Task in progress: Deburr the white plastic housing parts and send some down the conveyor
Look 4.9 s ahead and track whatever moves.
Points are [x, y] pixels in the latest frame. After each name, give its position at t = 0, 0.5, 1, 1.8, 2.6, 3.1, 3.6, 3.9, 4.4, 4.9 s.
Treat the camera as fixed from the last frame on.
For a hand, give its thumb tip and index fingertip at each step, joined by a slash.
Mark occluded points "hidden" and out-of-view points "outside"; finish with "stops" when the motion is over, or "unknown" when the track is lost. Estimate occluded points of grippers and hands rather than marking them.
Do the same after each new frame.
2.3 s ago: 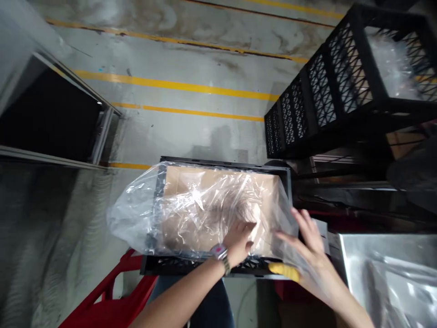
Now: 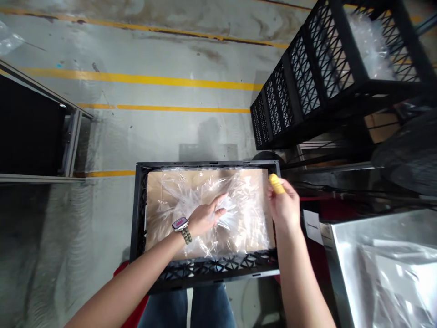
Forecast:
left hand: [226, 210]/[226, 194] [234, 217]/[224, 185] [232, 207]/[236, 197] [223, 210]/[218, 215] [222, 220]/[216, 226] [235, 209]/[234, 208] [231, 214]/[237, 215] [232, 207]/[236, 211] [224, 213]/[230, 216] [223, 205]/[227, 207]
right hand: [262, 182]/[258, 184] [233, 200]/[232, 196] [258, 224]/[252, 219] [225, 191]/[225, 198] [239, 214]/[235, 211] [239, 206]/[239, 207] [240, 203]/[240, 197] [241, 218]/[241, 217] [237, 209]/[225, 198] [235, 205]/[225, 204]

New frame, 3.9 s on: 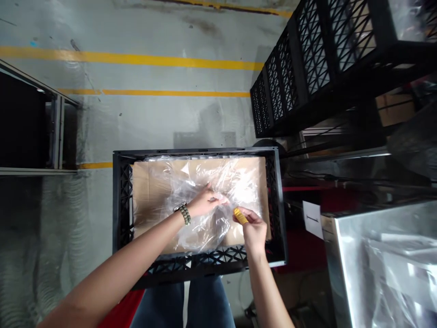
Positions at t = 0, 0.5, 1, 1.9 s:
left hand: [226, 199]/[230, 203] [217, 205]/[223, 209] [216, 197]/[220, 199] [175, 202]/[159, 186]
right hand: [236, 211]/[235, 210] [231, 201]/[218, 190] [229, 197]/[218, 196] [237, 208]/[240, 192]

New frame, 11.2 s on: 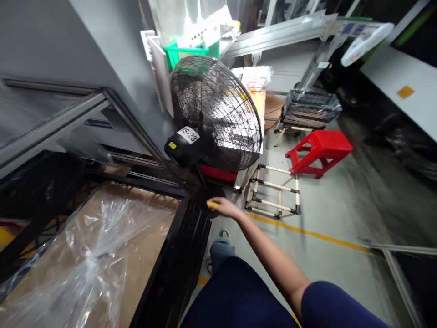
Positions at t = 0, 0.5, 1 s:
black crate packed with cardboard: [102, 260] [138, 221] [121, 213]
right hand: [205, 204]/[204, 204] [200, 201]/[198, 203] [184, 204]/[185, 207]

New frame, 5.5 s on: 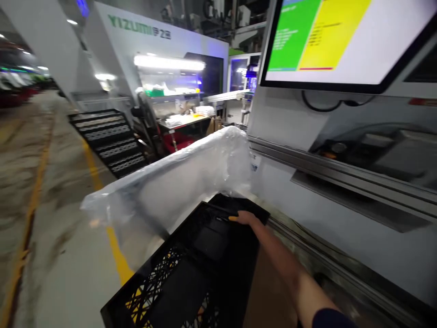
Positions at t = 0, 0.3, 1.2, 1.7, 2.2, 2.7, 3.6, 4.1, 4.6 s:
empty black lattice crate: [188, 278] [163, 299] outside outside [93, 158] [154, 147] [180, 140] hidden hidden
right hand: [233, 211]/[234, 208] [212, 234]/[214, 234] [20, 325]/[39, 310] [61, 209]/[63, 210] [125, 152]/[132, 151] [175, 147]/[178, 148] [187, 145]/[190, 147] [175, 159]/[176, 162] [135, 201]/[134, 208]

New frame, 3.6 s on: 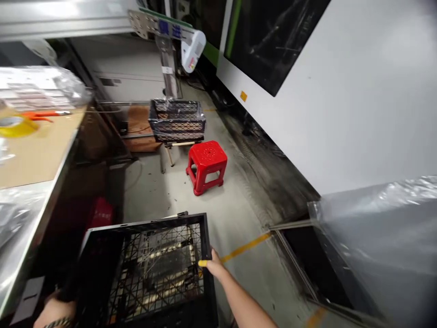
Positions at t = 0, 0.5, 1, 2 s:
right hand: [200, 256]/[203, 246] outside outside unknown

